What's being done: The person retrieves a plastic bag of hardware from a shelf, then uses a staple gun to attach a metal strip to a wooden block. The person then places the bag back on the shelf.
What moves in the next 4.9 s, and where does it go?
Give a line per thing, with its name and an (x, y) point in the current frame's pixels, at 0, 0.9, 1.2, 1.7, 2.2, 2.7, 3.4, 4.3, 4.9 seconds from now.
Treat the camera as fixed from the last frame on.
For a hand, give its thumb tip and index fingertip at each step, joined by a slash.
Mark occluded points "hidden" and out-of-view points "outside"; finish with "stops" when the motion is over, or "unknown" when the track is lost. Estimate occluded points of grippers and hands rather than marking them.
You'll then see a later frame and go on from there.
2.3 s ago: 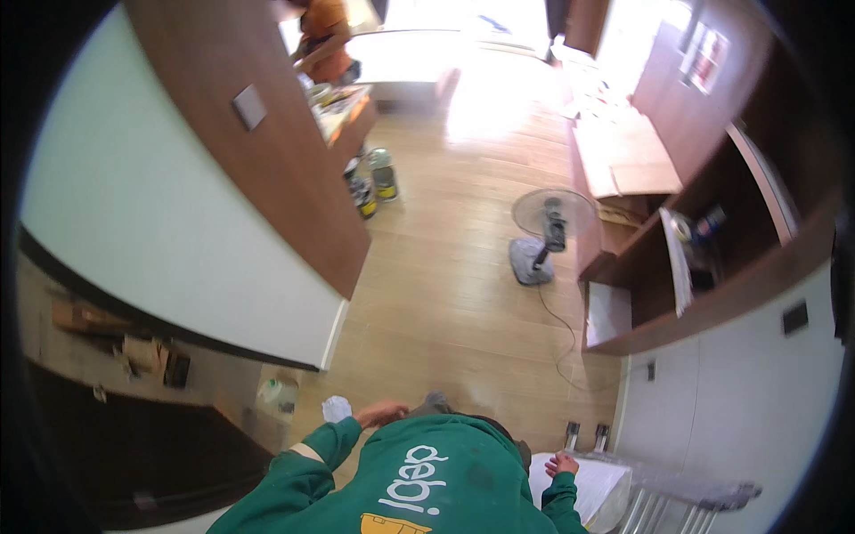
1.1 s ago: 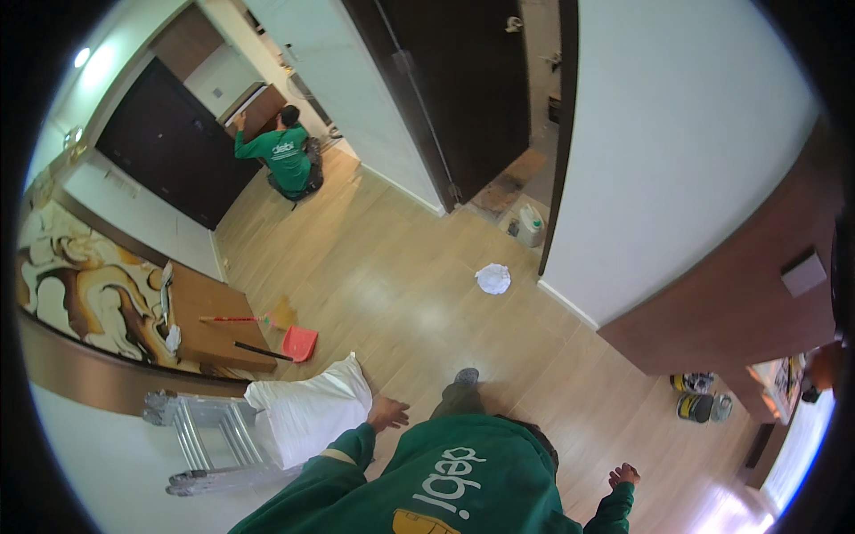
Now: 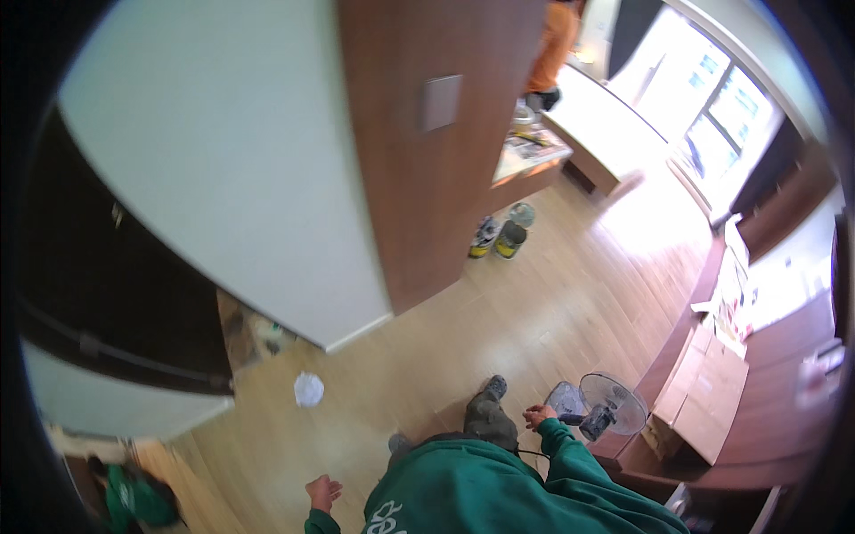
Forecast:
left hand: (326, 474)/(329, 477) (467, 338)/(465, 341) (511, 282)/(506, 283) (600, 143)/(599, 146) (591, 107)/(580, 100) (592, 40)/(590, 41) (601, 14)/(598, 12) (519, 39)/(516, 40) (442, 18)/(441, 20)
right hand: (523, 414)/(525, 413) (602, 316)/(600, 317) (628, 295)/(627, 297) (634, 271)/(633, 275) (623, 165)/(622, 166) (612, 171)/(609, 172) (547, 107)/(545, 110) (540, 110)/(541, 112) (497, 70)/(496, 72)

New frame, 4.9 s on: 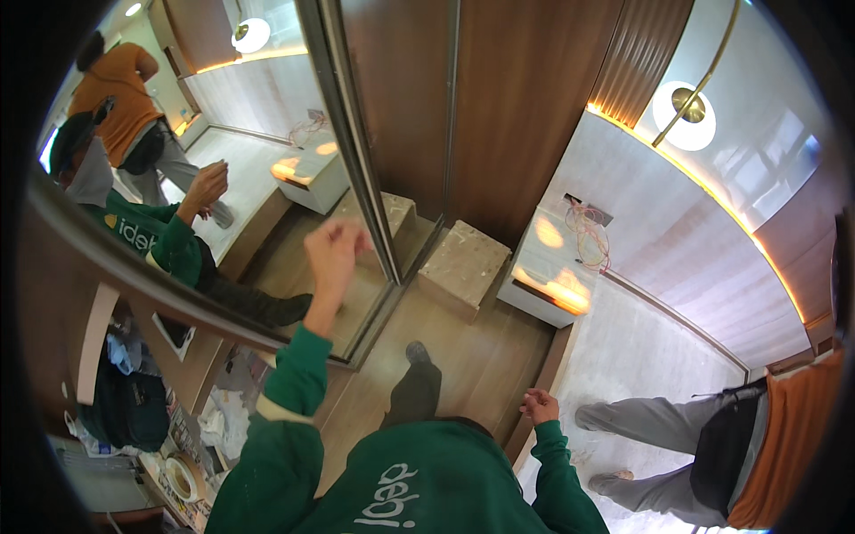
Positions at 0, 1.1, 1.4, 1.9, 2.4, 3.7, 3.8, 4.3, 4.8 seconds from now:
mirrored sliding wardrobe door: (398, 127) (359, 95) (324, 117) (288, 149) (331, 143) stops
left hand: (355, 219)/(360, 224) (320, 171)/(305, 174) (273, 230)/(256, 235) (231, 294)/(235, 316) (426, 244)/(428, 246) (404, 189)/(405, 198) (398, 185)/(402, 193) (390, 162)/(391, 162) (384, 157)/(385, 158)
right hand: (524, 395)/(526, 392) (556, 294)/(557, 295) (548, 310)/(548, 312) (494, 207)/(492, 202) (543, 167)/(540, 168) (509, 85)/(504, 76) (510, 86)/(505, 77) (513, 87)/(508, 76) (517, 87)/(514, 76)

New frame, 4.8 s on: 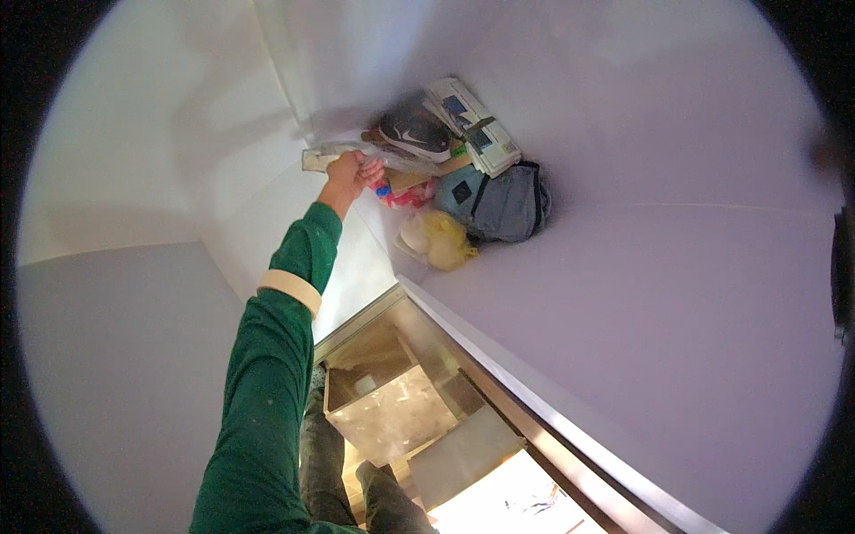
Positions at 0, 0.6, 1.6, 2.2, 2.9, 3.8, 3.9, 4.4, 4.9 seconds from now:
clear plastic zip bag of tools: (371, 158) (361, 215) outside outside outside outside outside outside outside
left hand: (360, 153)/(361, 153) (337, 208)/(338, 205) outside outside outside outside outside unknown
right hand: (669, 505)/(690, 507) (667, 518)/(691, 522) (487, 493)/(456, 473) (527, 528)/outside outside outside outside outside outside

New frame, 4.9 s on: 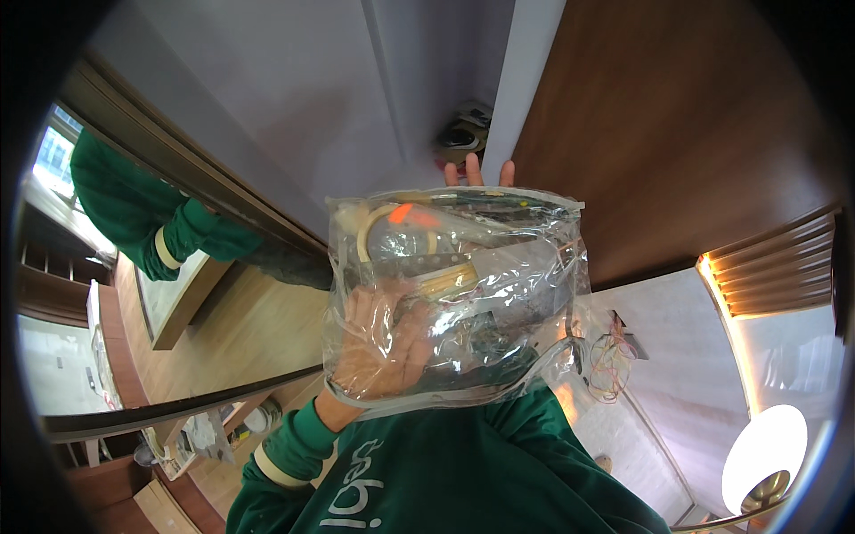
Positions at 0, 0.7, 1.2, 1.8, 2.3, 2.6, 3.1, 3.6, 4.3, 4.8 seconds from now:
clear plastic zip bag of tools: (457, 294) (453, 294) (422, 295) (439, 284) (440, 279) (486, 314) (504, 302) (498, 295) (495, 310) (496, 313)
left hand: (425, 331)/(423, 300) (427, 327)/(409, 293) (374, 303)/(389, 289) (398, 279)/(422, 269) (403, 297)/(433, 280) (451, 354)/(464, 338) (441, 333)/(467, 298) (450, 311)/(470, 278) (444, 316)/(461, 294) (442, 318)/(444, 300)
right hand: (541, 212)/(510, 165) (537, 215)/(508, 168) (513, 249)/(471, 237) (537, 266)/(502, 243) (543, 266)/(503, 246) (480, 262)/(513, 235) (578, 244)/(560, 197) (558, 229)/(552, 188) (569, 242)/(548, 194) (566, 245)/(544, 194)

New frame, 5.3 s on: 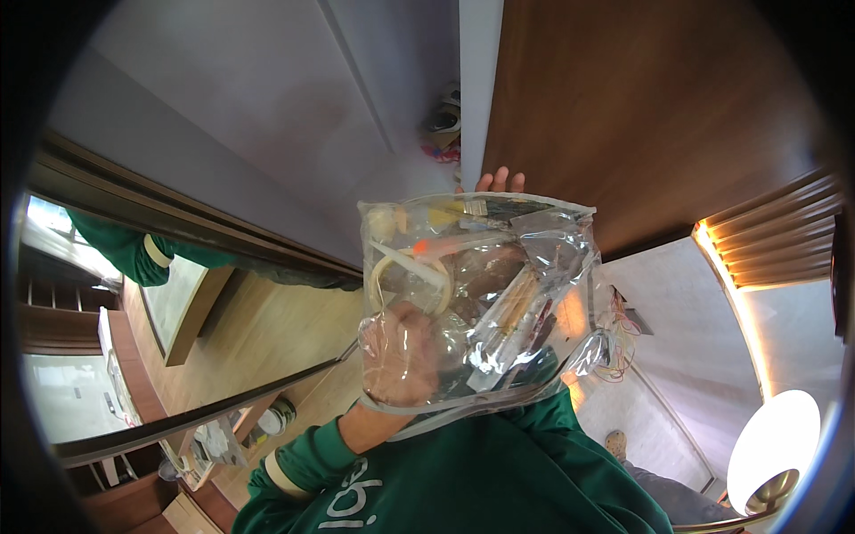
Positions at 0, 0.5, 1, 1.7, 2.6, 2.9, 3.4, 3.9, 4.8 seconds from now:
clear plastic zip bag of tools: (478, 307) (483, 304) (486, 304) (484, 327) (491, 321) (485, 324) (479, 326) (479, 324) (459, 328)
left hand: (419, 335)/(426, 321) (435, 333)/(442, 306) (421, 323)/(430, 300) (469, 388)/(500, 377) (472, 326)/(483, 288) (484, 364)/(480, 297) (447, 332)/(461, 315) (452, 358)/(462, 331) (452, 306)/(471, 272)
right hand: (547, 223)/(525, 180) (547, 223)/(519, 189) (542, 233)/(510, 195) (551, 256)/(522, 212) (545, 269)/(520, 226) (539, 279)/(523, 235) (538, 289)/(532, 248) (542, 272)/(515, 231) (518, 273)/(484, 244)

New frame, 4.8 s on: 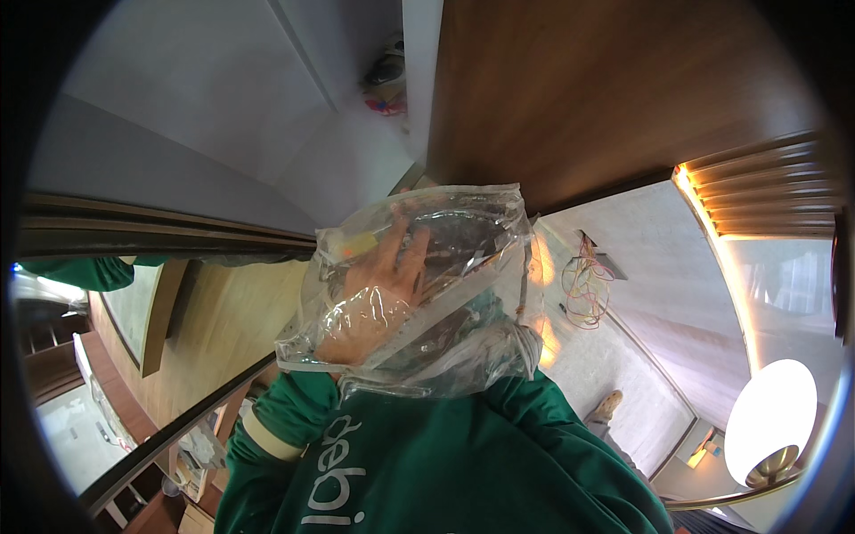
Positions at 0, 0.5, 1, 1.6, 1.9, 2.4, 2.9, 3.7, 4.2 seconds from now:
clear plastic zip bag of tools: (421, 291) (396, 323) (356, 394) (416, 318) (426, 289) (430, 262) (418, 272) (433, 376) (424, 428)
left hand: (410, 269)/(427, 228) (413, 306)/(405, 289) (362, 417)/(361, 409) (416, 317)/(414, 312) (431, 271)/(430, 270) (435, 264)/(434, 267) (426, 271)/(427, 275) (444, 376)/(445, 371) (430, 449)/(423, 442)
right hand: (480, 224)/(439, 195) (442, 265)/(402, 257) (397, 328)/(363, 329) (427, 287)/(422, 288) (490, 359)/(489, 363) (535, 360)/(545, 359) (533, 353)/(539, 351) (474, 366)/(477, 338) (442, 381)/(442, 373)

